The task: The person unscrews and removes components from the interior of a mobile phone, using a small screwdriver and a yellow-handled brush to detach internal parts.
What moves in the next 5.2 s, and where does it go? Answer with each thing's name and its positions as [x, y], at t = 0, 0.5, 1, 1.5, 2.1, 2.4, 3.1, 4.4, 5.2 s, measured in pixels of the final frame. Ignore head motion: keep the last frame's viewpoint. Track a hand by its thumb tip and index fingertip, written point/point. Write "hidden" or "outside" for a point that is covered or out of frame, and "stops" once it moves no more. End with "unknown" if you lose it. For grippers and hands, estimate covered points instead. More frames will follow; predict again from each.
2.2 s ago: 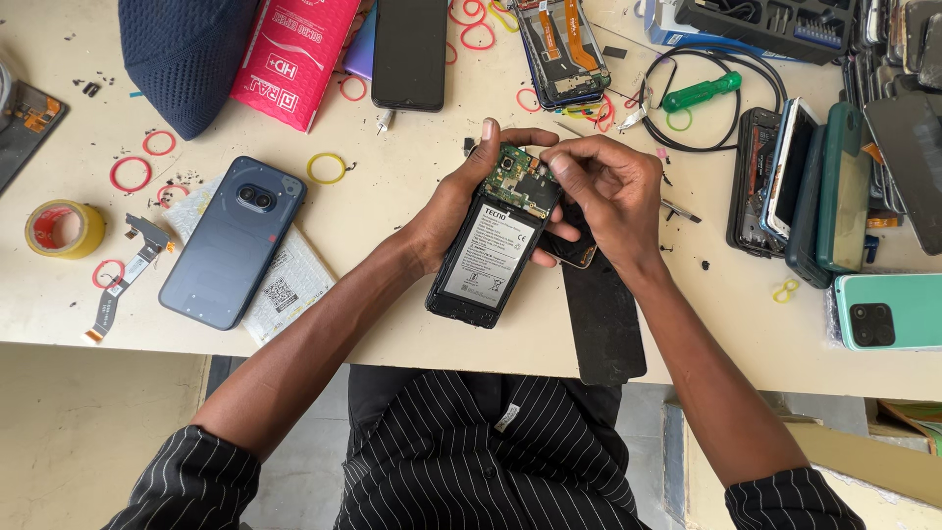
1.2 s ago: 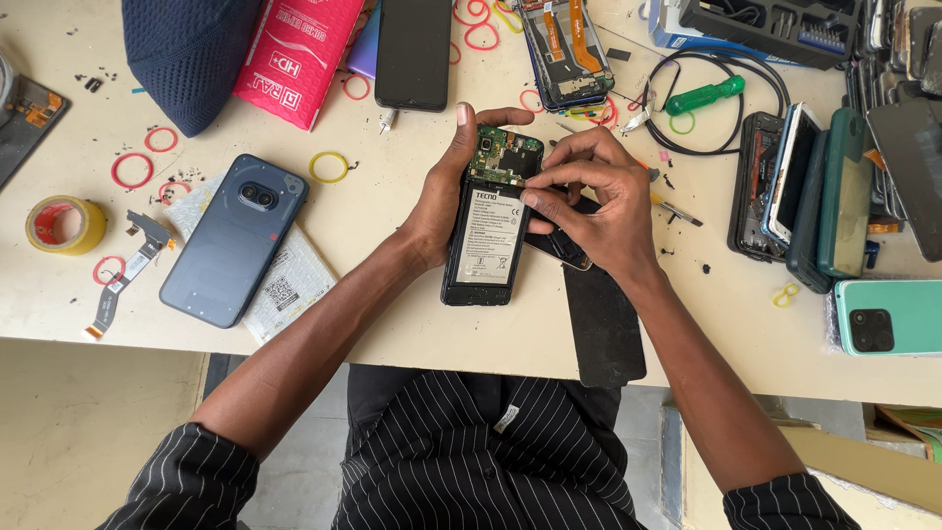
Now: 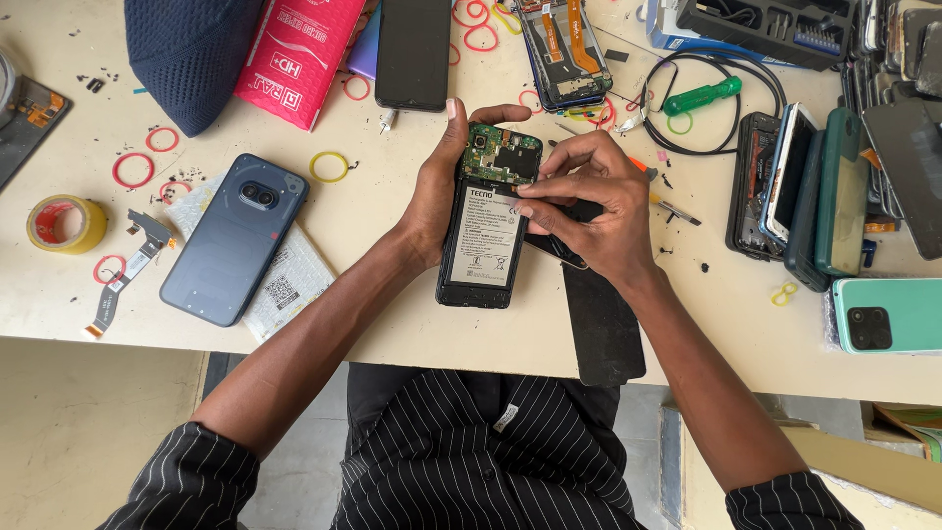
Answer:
opened black Tecno phone with exposed battery: [489, 218] [487, 220] [487, 225] [477, 182] [526, 255] [519, 260] [492, 221] [479, 215] [479, 223]
small orange-handled screwdriver: [634, 163] [634, 163] [634, 163] [634, 163] [634, 163] [624, 160] [608, 154] [603, 153] [588, 162]
left hand: [446, 102]/[525, 115] [450, 103]/[530, 118] [459, 120]/[533, 135] [394, 109]/[464, 80] [491, 120]/[558, 132] [520, 143]/[569, 139] [482, 112]/[529, 137] [463, 105]/[537, 133] [474, 114]/[534, 152]
right hand: [521, 211]/[525, 186] [514, 214]/[523, 176] [562, 172]/[580, 152] [536, 218]/[533, 171] [581, 210]/[569, 179] [562, 211]/[576, 167] [612, 155]/[618, 138] [600, 158]/[595, 143] [585, 157]/[583, 153]

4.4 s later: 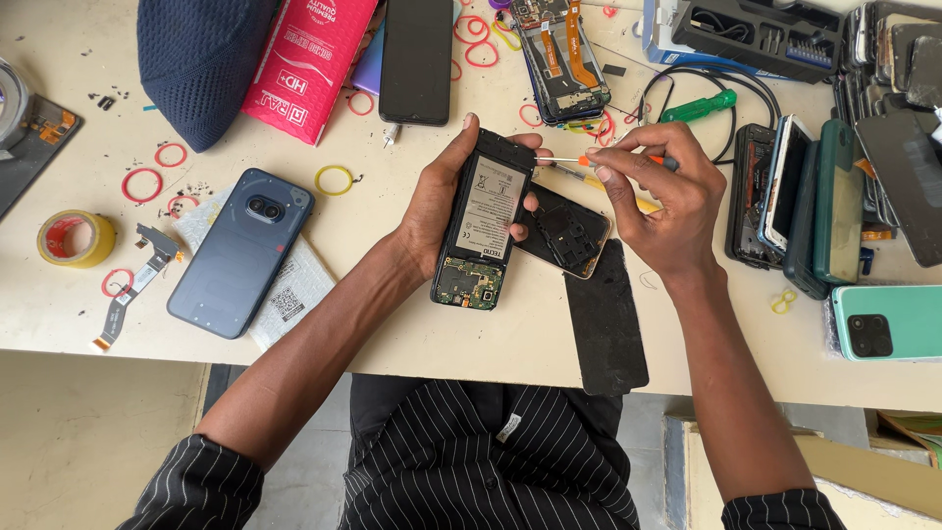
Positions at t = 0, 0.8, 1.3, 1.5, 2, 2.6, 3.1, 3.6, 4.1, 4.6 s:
small orange-handled screwdriver: [603, 160] [589, 168] [585, 169] [586, 169] [592, 171] [603, 175] [609, 170] [608, 167] [607, 167] [622, 158]
left hand: [467, 115]/[539, 142] [478, 123]/[536, 160] [476, 123]/[536, 165] [475, 121]/[534, 164] [478, 121]/[538, 161] [479, 123]/[542, 163] [481, 123]/[542, 160] [479, 122]/[542, 159] [480, 125]/[540, 159] [483, 122]/[545, 152]
right hand: [601, 165]/[596, 151] [586, 164]/[584, 161] [581, 156]/[589, 155] [576, 171]/[583, 162] [589, 164]/[588, 163] [599, 161]/[598, 139] [595, 160]/[590, 138] [582, 188]/[588, 154] [601, 181]/[585, 157] [605, 172]/[599, 148]

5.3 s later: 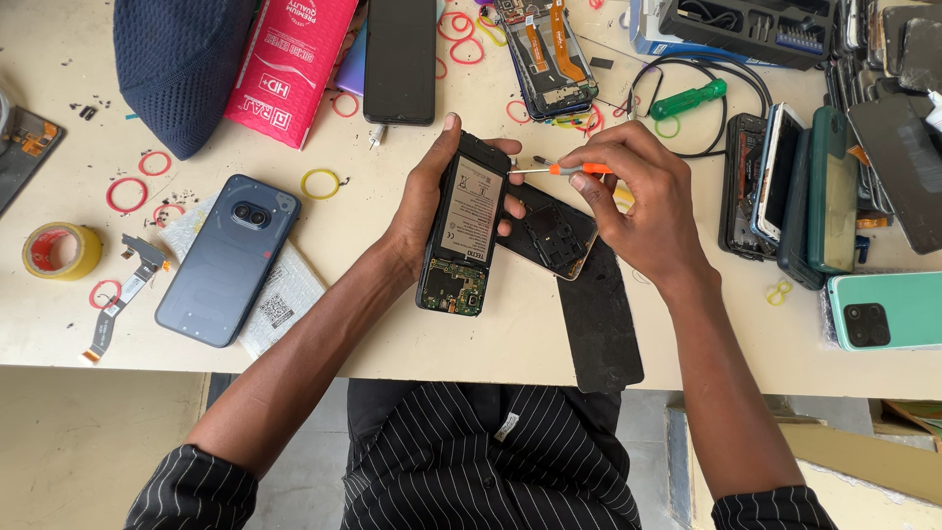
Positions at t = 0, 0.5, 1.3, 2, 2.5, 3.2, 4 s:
right hand: [570, 173]/[566, 166] [572, 178]/[565, 169] [569, 178]/[568, 163] [568, 177]/[569, 160] [566, 173]/[566, 167] [555, 187]/[562, 151] [564, 187]/[560, 153]

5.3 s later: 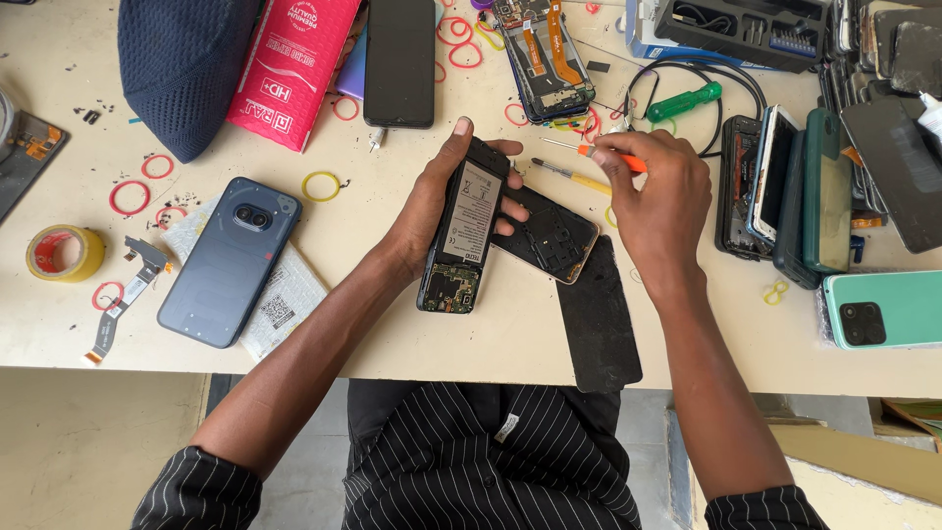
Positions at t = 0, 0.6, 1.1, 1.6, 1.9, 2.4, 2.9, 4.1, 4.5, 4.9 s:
small orange-handled screwdriver: [603, 156] [605, 154] [605, 154] [597, 165] [593, 171] [590, 157] [569, 160] [566, 176] [565, 167] [562, 175]
left hand: [458, 123]/[519, 153] [460, 125]/[525, 160] [481, 132]/[541, 170] [456, 116]/[519, 153] [454, 115]/[520, 154] [454, 117]/[510, 158] [453, 119]/[503, 165] [471, 135]/[510, 177] stops
right hand: [597, 154]/[603, 142] [525, 192]/[527, 175] [530, 194]/[538, 184] [545, 199]/[549, 192] [582, 172]/[588, 153] [580, 158]/[582, 145] [581, 162]/[566, 152] [569, 149]/[587, 175] [553, 170]/[555, 155] [581, 162]/[577, 147]

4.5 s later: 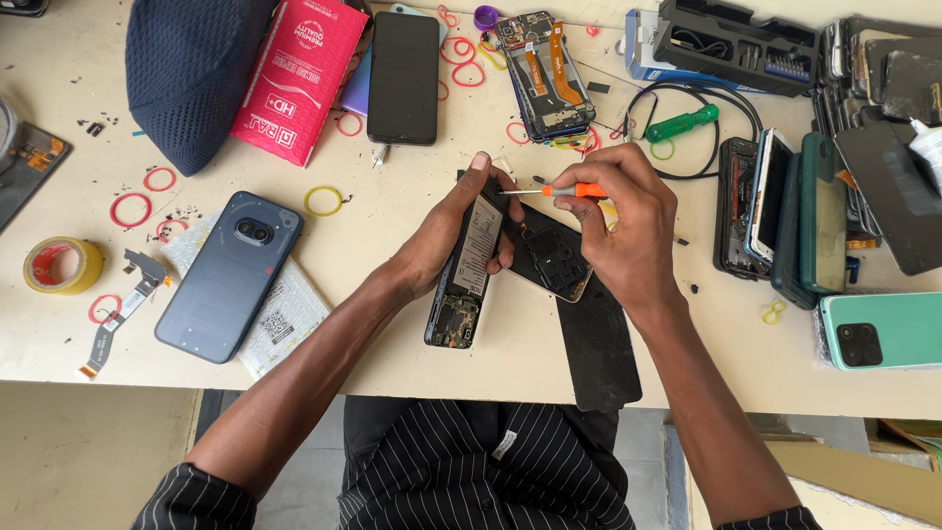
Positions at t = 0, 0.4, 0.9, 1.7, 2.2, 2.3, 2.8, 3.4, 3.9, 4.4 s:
small orange-handled screwdriver: [568, 190] [565, 196] [565, 192] [565, 192] [568, 192] [569, 190] [574, 185] [569, 183] [586, 178] [601, 175]
left hand: [475, 155]/[510, 197] [474, 151]/[510, 196] [472, 148]/[508, 195] [469, 149]/[508, 190] [465, 146]/[510, 188] [464, 145]/[510, 187] [465, 143]/[506, 183] [461, 141]/[504, 184] [460, 142]/[509, 182] [459, 144]/[520, 169]
right hand: [555, 191]/[558, 177] [582, 182]/[579, 167] [576, 174]/[578, 146] [574, 181]/[569, 155] [574, 175]/[571, 155] [570, 177]/[566, 151] [573, 188]/[563, 164] [569, 176]/[558, 155] [592, 190]/[572, 167] [593, 177]/[596, 158]

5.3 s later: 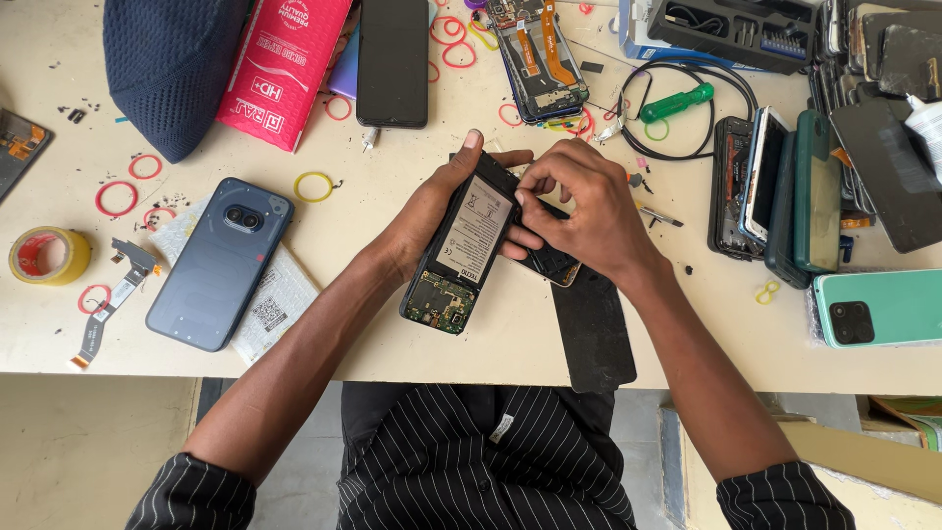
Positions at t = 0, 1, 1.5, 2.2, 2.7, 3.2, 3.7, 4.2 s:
small orange-handled screwdriver: hidden [589, 171] [590, 144] [554, 155] [548, 156] [555, 160] [553, 160] [563, 150]
left hand: [469, 131]/[530, 159] [450, 121]/[508, 161] [446, 120]/[503, 150] [450, 123]/[496, 165] [456, 125]/[495, 175] [468, 132]/[505, 180] [457, 127]/[493, 171] [457, 123]/[495, 166]
right hand: [523, 197]/[531, 187] [581, 181]/[582, 156] [595, 142]/[593, 125] [578, 158]/[553, 147] [558, 146]/[557, 134] [557, 161]/[544, 153] [554, 154]/[555, 144] [569, 138]/[561, 133]

